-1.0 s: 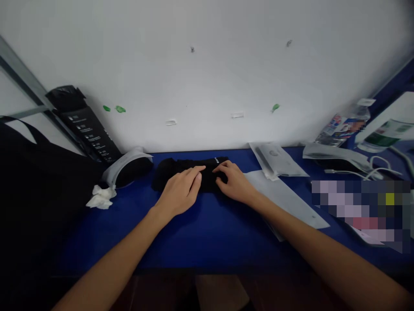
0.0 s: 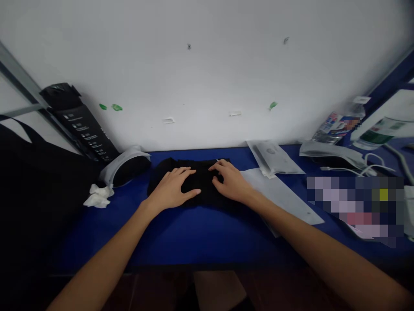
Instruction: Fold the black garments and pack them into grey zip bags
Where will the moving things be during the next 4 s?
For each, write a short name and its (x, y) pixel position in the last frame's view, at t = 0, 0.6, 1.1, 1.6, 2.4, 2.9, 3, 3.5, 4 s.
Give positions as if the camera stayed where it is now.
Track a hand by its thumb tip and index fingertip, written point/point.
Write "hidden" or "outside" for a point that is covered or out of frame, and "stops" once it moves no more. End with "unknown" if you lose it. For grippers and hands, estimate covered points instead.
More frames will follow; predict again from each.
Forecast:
black garment: (197, 183) (200, 195) (200, 207) (201, 200) (199, 187) (196, 186) (196, 186) (200, 174) (200, 170)
left hand: (200, 190)/(197, 173) (196, 178)/(196, 167) (185, 180)/(186, 176) (181, 186)/(190, 180) (194, 180)/(193, 168) (194, 176)/(193, 167) (196, 176)/(195, 169) (185, 189)/(201, 176) (181, 179)/(180, 171)
right hand: (215, 176)/(208, 172) (216, 174)/(210, 164) (221, 178)/(214, 164) (229, 179)/(220, 171) (213, 175)/(208, 168) (212, 210)/(203, 196) (215, 201)/(207, 197) (221, 177)/(214, 173) (231, 164)/(228, 158)

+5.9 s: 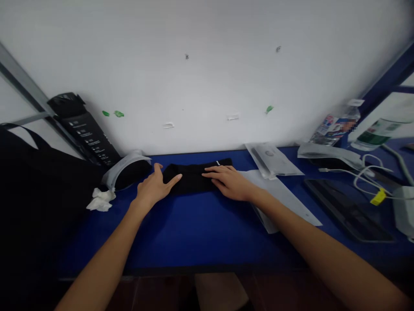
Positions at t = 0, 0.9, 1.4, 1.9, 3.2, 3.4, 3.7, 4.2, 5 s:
left hand: (180, 174)/(162, 168) (202, 186)/(199, 163) (171, 172)/(185, 166) (168, 165)/(170, 168) (200, 183)/(203, 165) (197, 187)/(197, 165) (198, 189)/(197, 166) (195, 185)/(181, 173) (192, 191)/(193, 163)
right hand: (213, 180)/(201, 174) (204, 191)/(197, 185) (206, 188)/(195, 183) (207, 187)/(196, 182) (211, 180)/(199, 179) (209, 183)/(197, 181) (208, 186)/(193, 179) (209, 187)/(199, 186) (205, 194)/(194, 189)

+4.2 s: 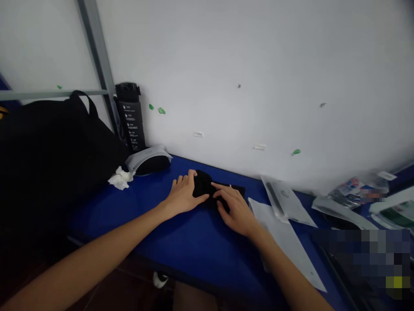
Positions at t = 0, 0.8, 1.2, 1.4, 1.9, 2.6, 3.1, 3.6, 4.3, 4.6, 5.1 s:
black garment: (210, 187) (219, 190) (215, 186) (217, 189) (216, 190) (224, 199) (225, 208) (218, 222) (215, 221) (209, 222) (209, 215)
translucent grey zip bag: (283, 241) (283, 241) (283, 241) (283, 241) (283, 241) (275, 240) (272, 231) (220, 184) (209, 178) stops
left hand: (207, 195)/(197, 179) (203, 200)/(216, 175) (204, 199)/(217, 179) (204, 202)/(220, 183) (204, 202)/(222, 176) (228, 226)/(228, 194) (214, 220)/(224, 208) (218, 189)/(222, 188) (199, 182)/(210, 182) (198, 181)/(207, 180) (196, 183)/(210, 180)
right hand: (220, 202)/(211, 198) (215, 207)/(206, 199) (219, 201)/(212, 199) (223, 202)/(216, 202) (224, 200)/(217, 204) (246, 205)/(258, 209) (254, 205)/(252, 202) (235, 197)/(221, 192) (222, 211)/(213, 198) (208, 248)/(203, 201) (222, 224)/(204, 195)

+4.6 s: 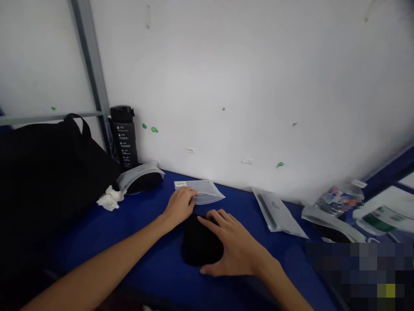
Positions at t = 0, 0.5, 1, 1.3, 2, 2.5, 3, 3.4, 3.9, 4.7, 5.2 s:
black garment: (204, 241) (203, 232) (199, 223) (203, 217) (211, 209) (201, 200) (202, 202) (209, 205) (207, 204) (209, 198) (209, 197)
translucent grey zip bag: (200, 192) (203, 194) (207, 194) (207, 194) (204, 191) (201, 189) (203, 192) (206, 198) (208, 196) (208, 195) (211, 193)
left hand: (191, 197)/(200, 195) (190, 199)/(204, 195) (199, 201)/(208, 200) (202, 212)/(213, 197) (194, 204)/(213, 196) (188, 207)/(205, 188) (189, 208)/(208, 188) (190, 207)/(212, 194) (200, 206)/(213, 195) (197, 197)/(204, 188) (197, 196)/(197, 189)
right hand: (203, 270)/(197, 218) (217, 242)/(197, 212) (217, 234)/(195, 215) (223, 232)/(197, 210) (203, 201)/(203, 193) (202, 203)/(195, 194) (204, 204)/(196, 195) (209, 205)/(213, 197) (210, 206)/(225, 205) (224, 207)/(223, 203) (219, 203)/(224, 202)

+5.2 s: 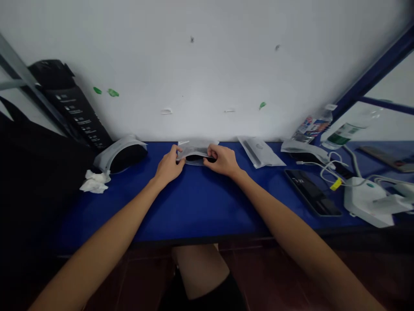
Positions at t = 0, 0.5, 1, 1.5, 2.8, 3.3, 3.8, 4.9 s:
translucent grey zip bag: (197, 152) (196, 152) (199, 152) (199, 153) (191, 155) (190, 157) (195, 164) (232, 151)
left hand: (184, 159)/(182, 152) (191, 158)/(190, 161) (185, 160)/(182, 153) (184, 163)/(182, 157) (170, 152)/(167, 147) (174, 154)/(169, 150) (181, 156)/(178, 154) (179, 159)/(178, 151)
right hand: (206, 159)/(210, 157) (198, 159)/(202, 156) (195, 163)/(195, 162) (190, 170)/(188, 166) (210, 167)/(214, 166) (193, 173)/(191, 153) (195, 179)/(189, 154) (240, 145)/(240, 146)

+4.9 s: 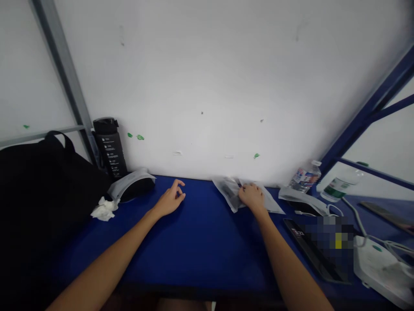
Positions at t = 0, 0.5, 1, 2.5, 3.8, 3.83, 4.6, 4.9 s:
translucent grey zip bag: (234, 193) (234, 194) (234, 194) (253, 196) stops
grey zip bag with round logo: (267, 200) (266, 198) (253, 184) (198, 188) (194, 183) (194, 183) (191, 189) (193, 190)
left hand: (185, 194)/(185, 187) (185, 195)/(185, 187) (185, 193)/(185, 185) (187, 197)/(188, 200) (175, 186)/(176, 188) (176, 186)/(177, 188) (184, 194)/(185, 198) (185, 197)/(188, 202)
right hand: (242, 189)/(242, 189) (252, 192)/(251, 184) (254, 184)/(250, 177) (226, 192)/(226, 187) (209, 192)/(208, 193) (209, 192)/(208, 194) (201, 200)/(200, 202) (200, 200)/(197, 203)

